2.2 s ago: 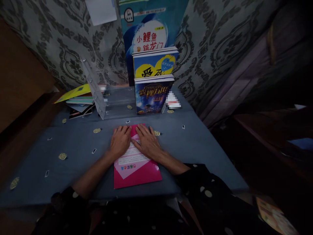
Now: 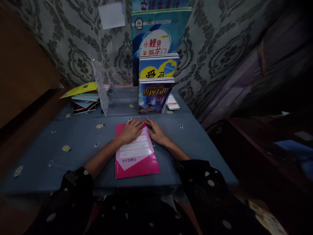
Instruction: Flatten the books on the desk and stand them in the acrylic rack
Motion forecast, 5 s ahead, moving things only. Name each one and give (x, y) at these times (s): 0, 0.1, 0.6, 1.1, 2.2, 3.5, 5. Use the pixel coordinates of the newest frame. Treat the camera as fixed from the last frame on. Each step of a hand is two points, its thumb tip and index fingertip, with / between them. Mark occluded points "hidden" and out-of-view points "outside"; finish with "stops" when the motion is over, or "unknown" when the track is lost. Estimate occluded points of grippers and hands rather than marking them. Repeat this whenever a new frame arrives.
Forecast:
left hand: (142, 129)/(145, 123) (142, 129)/(145, 123) (142, 130)/(146, 125) (144, 131)/(147, 127) (146, 134)/(150, 130) (149, 151)/(153, 145) (147, 134)/(149, 127)
right hand: (148, 130)/(144, 117) (148, 130)/(144, 118) (149, 134)/(143, 125) (149, 140)/(143, 132) (150, 146)/(144, 136) (155, 162)/(148, 152) (160, 173)/(152, 164)

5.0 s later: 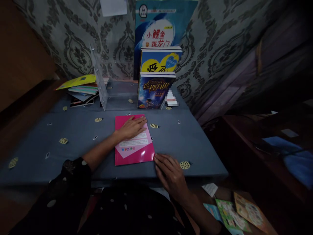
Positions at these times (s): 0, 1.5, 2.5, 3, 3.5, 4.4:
left hand: (146, 129)/(148, 122) (114, 169)/(119, 148) (118, 168)/(124, 153) (114, 171)/(126, 163) (125, 173)/(133, 165) (149, 153)/(149, 145)
right hand: (158, 165)/(150, 157) (156, 165)/(150, 158) (151, 162)/(145, 155) (153, 162)/(145, 155) (152, 162)/(146, 156) (156, 164)/(149, 154)

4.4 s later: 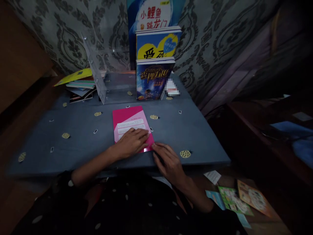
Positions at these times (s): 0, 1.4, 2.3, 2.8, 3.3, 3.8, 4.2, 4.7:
pink picture book: (132, 130) (133, 131) (132, 131) (134, 134) (133, 136) (134, 141) (135, 142) (138, 143)
left hand: (149, 144)/(149, 136) (150, 148)/(154, 141) (148, 155)/(156, 151) (132, 148)/(137, 137) (126, 140)/(126, 126) (126, 139)/(127, 126) (125, 140)/(127, 126) (119, 139)/(128, 131)
right hand: (155, 154)/(149, 144) (143, 117)/(139, 113) (143, 124)/(138, 117) (149, 143)/(142, 133) (149, 150)/(143, 138) (152, 169)/(145, 145) (157, 163)/(144, 151) (153, 148)/(143, 143)

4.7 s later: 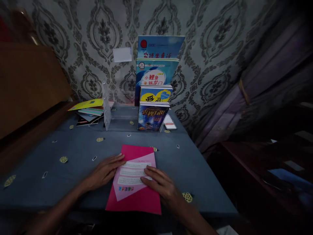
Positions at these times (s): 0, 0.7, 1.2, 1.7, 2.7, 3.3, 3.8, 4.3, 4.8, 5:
pink picture book: (135, 177) (140, 159) (143, 136) (141, 128) (137, 157) (138, 164) (138, 164) (137, 166) (136, 167) (136, 171)
left hand: (116, 169)/(126, 161) (127, 159)/(129, 146) (131, 138)/(131, 138) (130, 137)/(130, 131) (129, 149)/(134, 143) (131, 154)/(138, 150) (129, 155)/(135, 149) (123, 154)/(131, 146) (129, 151)/(132, 142) (129, 155)/(133, 144)
right hand: (151, 185)/(140, 178) (150, 164)/(148, 147) (153, 141)/(148, 137) (150, 141)/(147, 138) (146, 149)/(143, 142) (128, 145)/(123, 140) (139, 146)/(139, 137) (142, 147)/(142, 138) (143, 149)/(142, 139) (144, 158)/(142, 146)

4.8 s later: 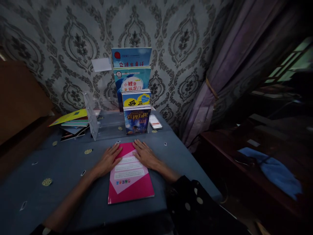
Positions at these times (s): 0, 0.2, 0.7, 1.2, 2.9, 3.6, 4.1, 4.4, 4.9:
pink picture book: (129, 172) (129, 177) (131, 184) (128, 182) (90, 68) (98, 76) (95, 76) stops
left hand: (120, 158)/(122, 148) (120, 162)/(123, 150) (120, 168)/(123, 155) (103, 189)/(115, 177) (80, 67)/(81, 66) (87, 75)/(90, 75) (88, 76)/(89, 77) (87, 76)/(89, 77) (79, 85)/(79, 83)
right hand: (133, 153)/(132, 144) (135, 162)/(132, 151) (153, 228)/(138, 193) (151, 195)/(139, 182) unknown

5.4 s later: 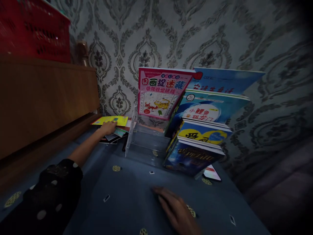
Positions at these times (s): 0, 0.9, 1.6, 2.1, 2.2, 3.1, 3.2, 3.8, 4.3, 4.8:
thin yellow book: (111, 121) (106, 123) (103, 187) (146, 214) (146, 216) (146, 220) (146, 221) (150, 219) (152, 221) (149, 224)
left hand: (114, 128)/(117, 125) (107, 128)/(110, 127) (83, 218)/(99, 209) outside (139, 228)/(143, 222) (130, 189)/(132, 177) (129, 189)/(133, 177) (133, 191)/(134, 177) (140, 191)/(140, 178) (120, 175)/(127, 170)
right hand: (159, 198)/(151, 190) (158, 206)/(150, 199) (157, 209)/(148, 201) outside/(141, 218) outside/(140, 215) (150, 209)/(153, 188) (157, 210)/(160, 189) (166, 207)/(165, 187) (165, 207)/(164, 187) (168, 209)/(164, 191)

